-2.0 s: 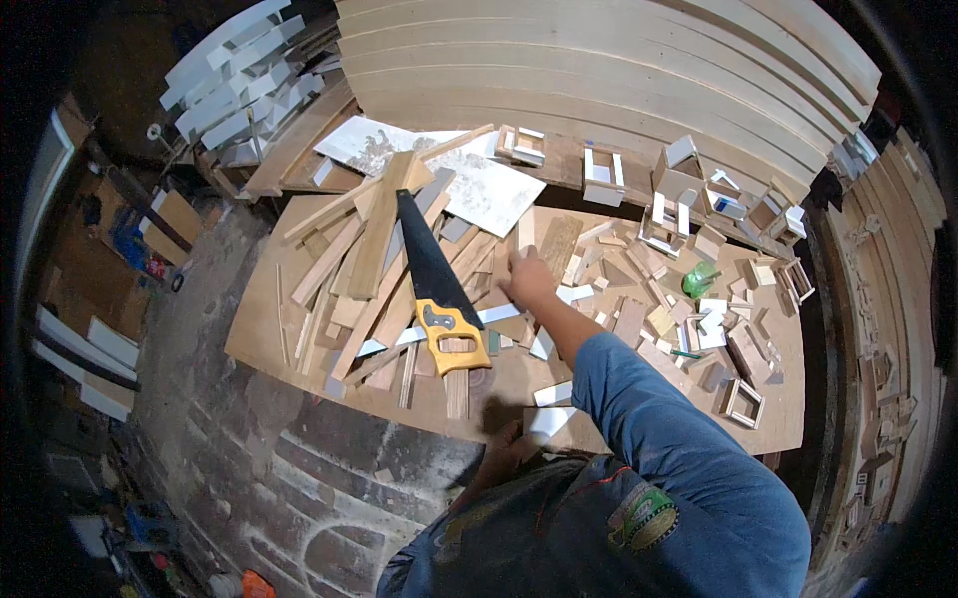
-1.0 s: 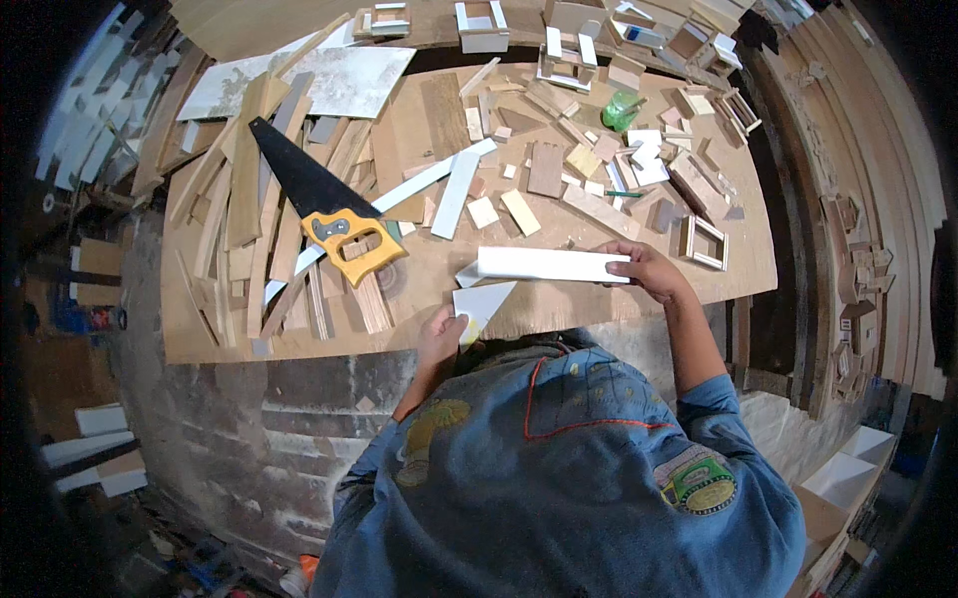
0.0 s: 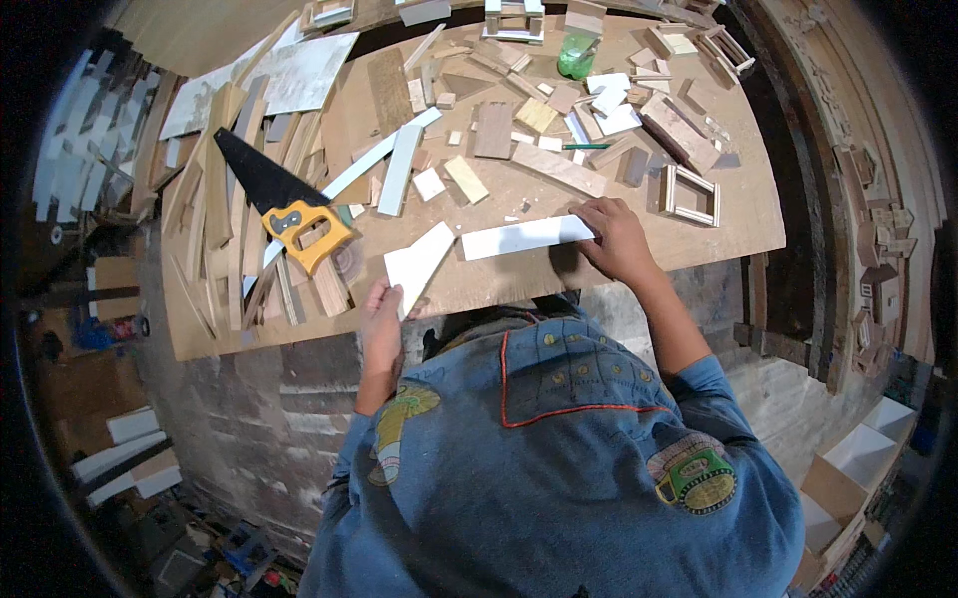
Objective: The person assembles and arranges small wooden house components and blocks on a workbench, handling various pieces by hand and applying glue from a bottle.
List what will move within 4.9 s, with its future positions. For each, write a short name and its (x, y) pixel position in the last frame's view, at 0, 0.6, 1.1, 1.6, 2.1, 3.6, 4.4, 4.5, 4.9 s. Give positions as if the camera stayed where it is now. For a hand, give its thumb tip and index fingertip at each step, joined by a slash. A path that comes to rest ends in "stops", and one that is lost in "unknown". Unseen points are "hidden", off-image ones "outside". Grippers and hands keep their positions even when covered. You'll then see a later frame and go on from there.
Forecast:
long white wooden strip: (528, 236) (557, 226) (560, 228) (540, 229) (561, 228) (565, 220) (567, 226) stops
white triangular wood piece: (412, 271) (485, 190) (534, 204) (534, 207) (532, 221) (547, 213) (556, 225) stops
left hand: (397, 284)/(403, 276) (473, 210)/(472, 200) (504, 204)/(505, 190) (490, 254)/(482, 206) (532, 246)/(490, 212) (543, 239)/(519, 202) (534, 257)/(519, 224) (533, 257)/(517, 225) (528, 265)/(513, 232)
right hand: (586, 245)/(578, 210) (647, 227)/(638, 201) (661, 200)/(656, 181) (564, 209)/(555, 197) (563, 215)/(543, 199) (589, 230)/(557, 189) (602, 226)/(578, 188) stops

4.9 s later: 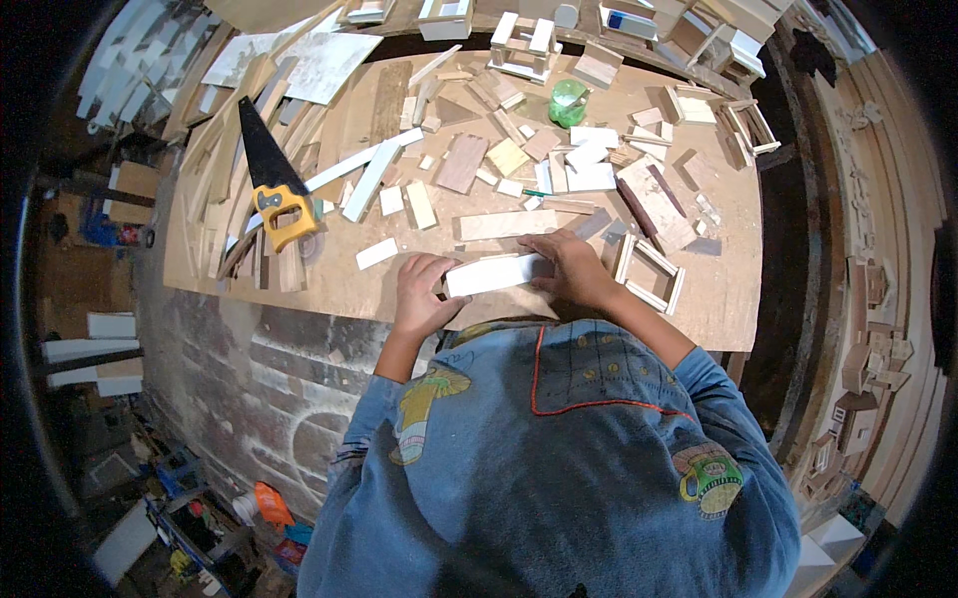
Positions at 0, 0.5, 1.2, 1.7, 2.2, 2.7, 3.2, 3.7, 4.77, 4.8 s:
white triangular wood piece: (493, 271) (489, 270) (479, 259) (487, 256) (486, 253) (483, 251) (431, 224) (426, 184) (447, 214) (444, 216)
left hand: (463, 298)/(455, 264) (465, 302)/(455, 275) (456, 293)/(447, 261) (462, 288)/(452, 256) (465, 282)/(451, 248) (455, 264)/(449, 249) (412, 245)/(418, 241) (414, 223)/(413, 205) (413, 230)/(417, 213) (412, 231)/(416, 214)
right hand: (540, 282)/(526, 239) (538, 280)/(528, 236) (571, 236)/(568, 220) (563, 236)/(560, 228) (554, 250)/(544, 243) (542, 246)/(543, 242) (539, 255)/(542, 249) (542, 250)/(541, 245) (625, 106)/(653, 65) (618, 104)/(645, 56)

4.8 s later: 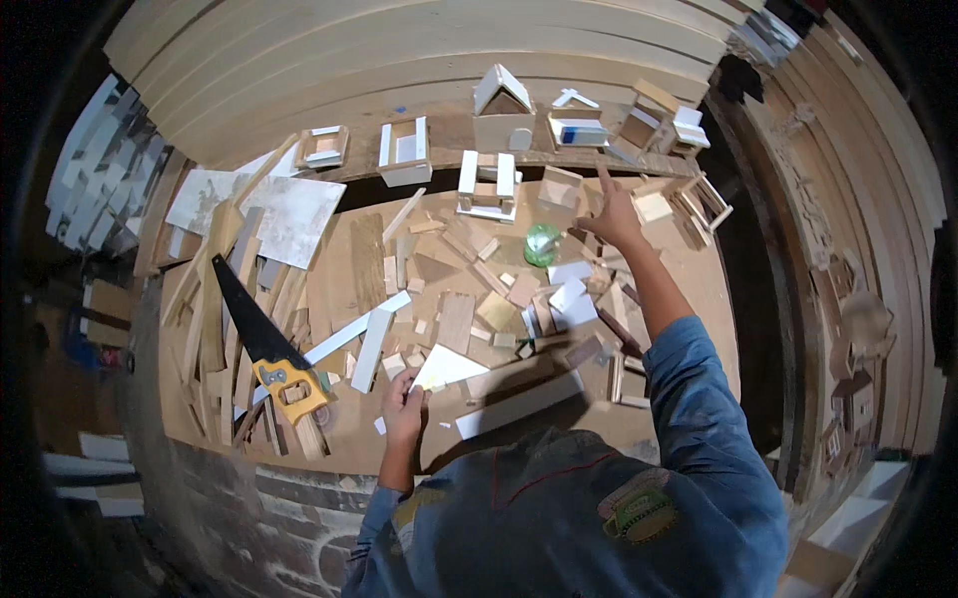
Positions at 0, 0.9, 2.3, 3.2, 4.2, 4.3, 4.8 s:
small house frame with two white top strips: (488, 185) (484, 186) (491, 191) (505, 195) stops
right hand: (581, 223)/(599, 168) (493, 202)/(479, 148) (511, 208)/(470, 151) (519, 179)/(520, 159) (516, 185)/(517, 165) (518, 184)/(523, 163) (580, 267)/(582, 269)

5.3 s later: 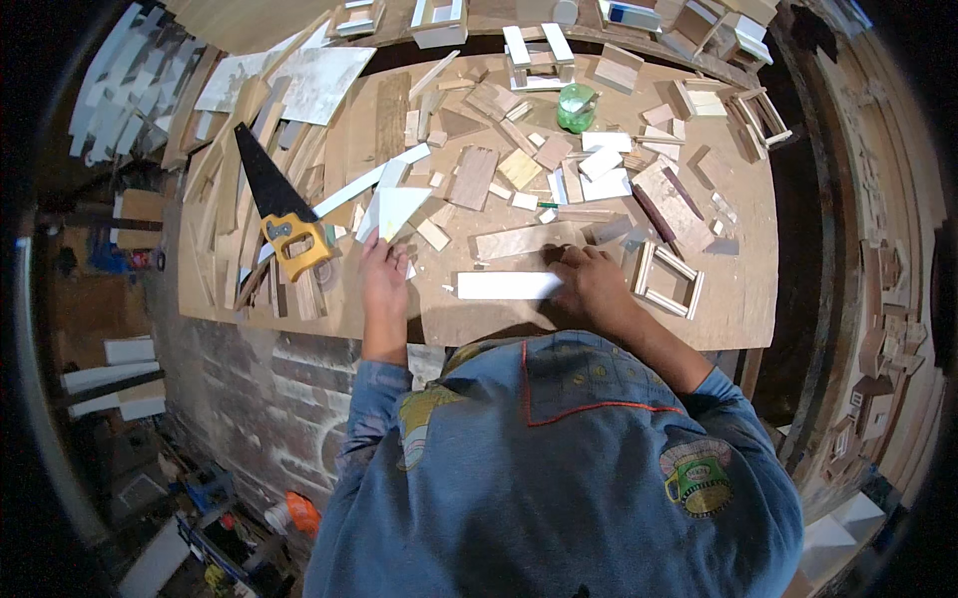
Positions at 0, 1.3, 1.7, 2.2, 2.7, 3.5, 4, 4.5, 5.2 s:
white triangular wood piece: (397, 208) (477, 218) (486, 221) stops
small square plywood block: (713, 167) (713, 167) (713, 167) (713, 167) (714, 163) (619, 235) (602, 251) (587, 236) (566, 232)
left hand: (383, 239)/(383, 227) (441, 233)/(440, 219) (457, 243)/(451, 220) (461, 258)/(458, 232) (518, 273)/(529, 247) (623, 253)/(610, 198) (581, 203)/(614, 220) (551, 197)/(592, 207) (552, 215)/(558, 205)
right hand: (560, 300)/(553, 268) (687, 290)/(702, 262) (682, 278)/(695, 248) (704, 232)/(716, 207) (706, 166)/(713, 144) (638, 236)/(637, 216) (627, 221)/(622, 224) (619, 245)/(616, 221) (627, 272)/(631, 262)

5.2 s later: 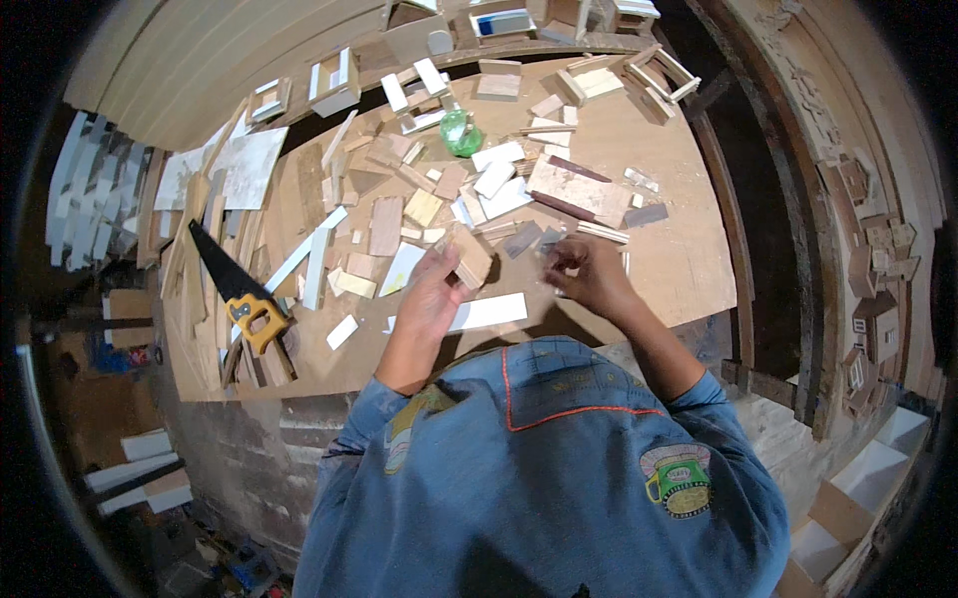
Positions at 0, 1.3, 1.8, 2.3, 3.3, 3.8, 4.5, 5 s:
white triangular wood piece: (403, 266) (403, 266) (403, 266) (420, 228) (464, 212) stops
small square plywood block: (465, 256) (302, 295) (321, 348) (312, 402) (333, 349) (336, 323) (331, 321) (351, 324)
thin pinkish rectangular wood panel: (386, 226) (386, 226) (386, 226) (386, 226) (384, 214) (388, 224) (374, 262) (365, 309)
left hand: (449, 243)/(460, 230) (273, 297)/(308, 265) (299, 337)/(340, 315) (292, 392)/(312, 371) (312, 352)/(333, 326) (323, 331)/(339, 297) (337, 329)/(339, 294) (363, 323)/(357, 293)
right hand: (546, 275)/(548, 264) (733, 274)/(738, 279) (460, 272)/(465, 246) (445, 223)/(450, 200) (391, 229)/(403, 207) (391, 226)/(410, 199) (387, 273)/(379, 236) (380, 328)/(369, 288)

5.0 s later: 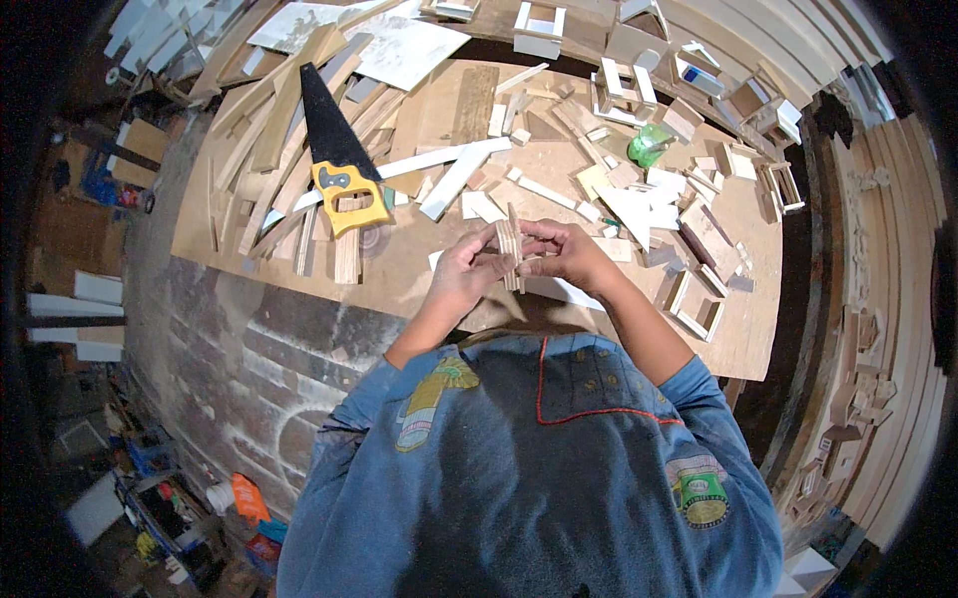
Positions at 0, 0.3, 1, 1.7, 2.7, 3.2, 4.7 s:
small square plywood block: (506, 254) (513, 265) (512, 266) (512, 254) (503, 240) (529, 241) (509, 271)
thin pinkish rectangular wood panel: (516, 247) (532, 233) (539, 240) (543, 225) (562, 237) (579, 250) (558, 250)
left hand: (514, 259)/(508, 227) (501, 252)/(519, 244) (489, 231)/(530, 241) (503, 237)/(516, 239) (502, 236)/(502, 216) (537, 266)/(525, 216) (507, 240)/(517, 255)
right hand: (521, 273)/(512, 229) (531, 250)/(528, 220) (556, 247)/(526, 231) (557, 227)/(541, 217) (564, 227)/(553, 227) (566, 239)/(552, 237) (563, 257)/(554, 249)

